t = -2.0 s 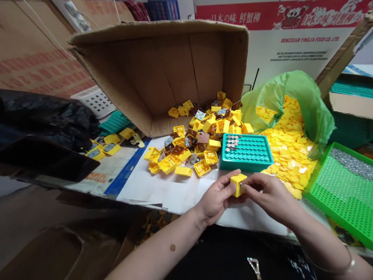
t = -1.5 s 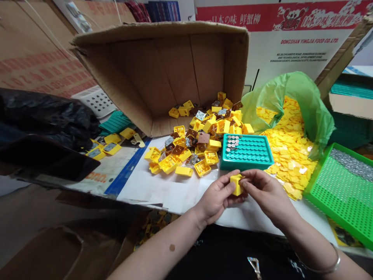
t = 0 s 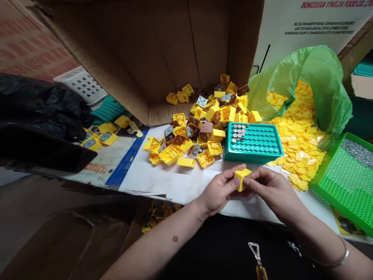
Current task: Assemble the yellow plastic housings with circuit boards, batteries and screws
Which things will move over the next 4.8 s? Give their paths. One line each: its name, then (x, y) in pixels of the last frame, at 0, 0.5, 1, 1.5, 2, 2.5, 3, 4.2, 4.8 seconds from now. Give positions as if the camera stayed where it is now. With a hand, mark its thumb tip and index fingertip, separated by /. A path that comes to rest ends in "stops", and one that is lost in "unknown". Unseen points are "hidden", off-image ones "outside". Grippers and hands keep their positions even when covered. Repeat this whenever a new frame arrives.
yellow plastic housing: (242, 179) (244, 180) (243, 178) (244, 179) (255, 193) (257, 185) (259, 185) (258, 189) (344, 216)
left hand: (241, 179)/(244, 167) (239, 175)/(245, 169) (237, 172)/(243, 168) (244, 179)/(247, 168) (258, 191)/(260, 179) (264, 178)/(262, 180) (261, 177)/(266, 181) (266, 187)/(262, 185) (363, 219)/(346, 219)
right hand: (244, 179)/(248, 184) (257, 125)/(252, 121) (252, 126)/(254, 132) (249, 179)/(249, 184) (267, 185)/(264, 183) (295, 169)/(294, 170) (281, 193)/(273, 189) unknown

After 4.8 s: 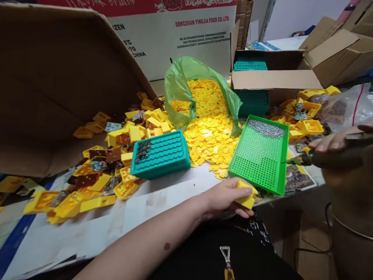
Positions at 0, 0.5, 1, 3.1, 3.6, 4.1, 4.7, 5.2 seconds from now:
yellow plastic housing: hidden hidden hidden hidden (7, 197) outside (154, 206) (163, 224)
electric screwdriver: (341, 154) (313, 138) (311, 138) hidden hidden hidden hidden hidden
left hand: (254, 192)/(251, 195) (253, 187)/(250, 192) (246, 181)/(246, 189) (113, 209)/(116, 199) outside/(31, 187) outside/(20, 231) (157, 225)/(159, 192) (164, 232)/(169, 209)
right hand: (368, 147)/(357, 133) (301, 135)/(299, 131) (292, 138)/(296, 133) unknown

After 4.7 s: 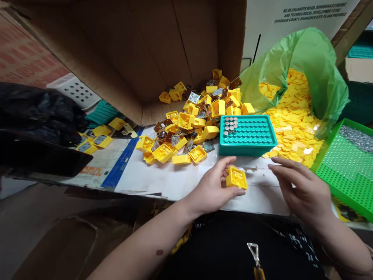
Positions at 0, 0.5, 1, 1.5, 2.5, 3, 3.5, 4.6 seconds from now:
yellow plastic housing: (237, 178) (247, 197) (252, 196) (250, 190) (248, 190) (250, 192) (249, 192) (249, 196)
small circuit board: hidden (260, 178) (260, 178) (260, 178) (267, 206) (262, 198) (250, 198) (253, 199)
small round metal buzzer: hidden (267, 193) (265, 198) (254, 194) (253, 193) hidden hidden hidden
left hand: (246, 195)/(237, 167) (258, 205)/(245, 186) (265, 215)/(251, 184) (259, 204)/(255, 182) (253, 195)/(252, 178) (253, 207)/(254, 180) (260, 212)/(257, 184) (255, 196)/(258, 185)
right hand: (275, 179)/(267, 171) (271, 200)/(265, 193) (268, 200)/(263, 197) (258, 197)/(257, 197) (270, 202)/(261, 201) (268, 204)/(256, 190) (266, 206)/(244, 192) (261, 200)/(256, 190)

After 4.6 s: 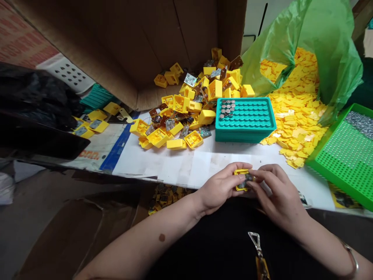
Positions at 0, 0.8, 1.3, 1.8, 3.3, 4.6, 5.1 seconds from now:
yellow plastic housing: (242, 180) (243, 179) (285, 183) (321, 187) (322, 185) (310, 187) (258, 172)
small circuit board: (243, 181) (243, 179) (285, 183) (323, 187) (324, 185) (311, 187) (257, 173)
left hand: (247, 180)/(252, 170) (241, 171)/(248, 168) (288, 175)/(293, 174) (328, 181)/(329, 182) (330, 178)/(331, 180) (324, 180)/(313, 178) (267, 179)/(261, 167)

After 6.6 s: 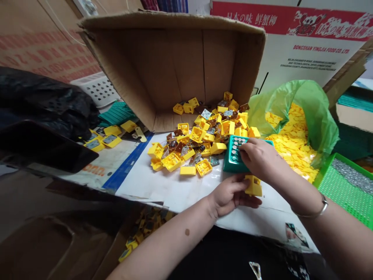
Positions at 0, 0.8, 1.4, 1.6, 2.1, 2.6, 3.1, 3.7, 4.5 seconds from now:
silver button battery: hidden hidden (257, 186) hidden hidden hidden (267, 197) (277, 211) (264, 198)
left hand: (250, 181)/(256, 180) (249, 182)/(252, 175) (250, 182)/(252, 176) (250, 182)/(251, 176) (245, 181)/(247, 177) (245, 180)/(248, 177) (247, 181)/(249, 176) (245, 180)/(249, 176) (252, 188)/(255, 178)
right hand: (243, 151)/(241, 152) (264, 187)/(262, 180) (260, 186)/(259, 184) (258, 190)/(252, 186) (276, 200)/(271, 192) (260, 243)/(247, 239) (275, 203)/(265, 192) (284, 218)/(278, 211) (267, 200)/(265, 203)

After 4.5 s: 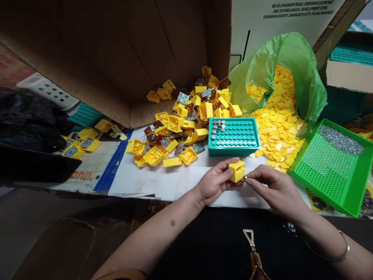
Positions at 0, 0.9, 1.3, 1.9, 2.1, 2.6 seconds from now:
yellow plastic housing: (237, 171) (230, 171) (230, 171) (237, 174) (239, 184) (243, 179)
left hand: (234, 171)/(238, 160) (224, 164)/(231, 161) (225, 167)/(231, 160) (240, 179)/(241, 166) (238, 181)/(243, 171) (250, 174)/(247, 173)
right hand: (248, 180)/(246, 183) (215, 138)/(219, 145) (235, 169)/(235, 172) (242, 177)/(244, 183) (239, 179)/(246, 174) (272, 157)/(275, 162)

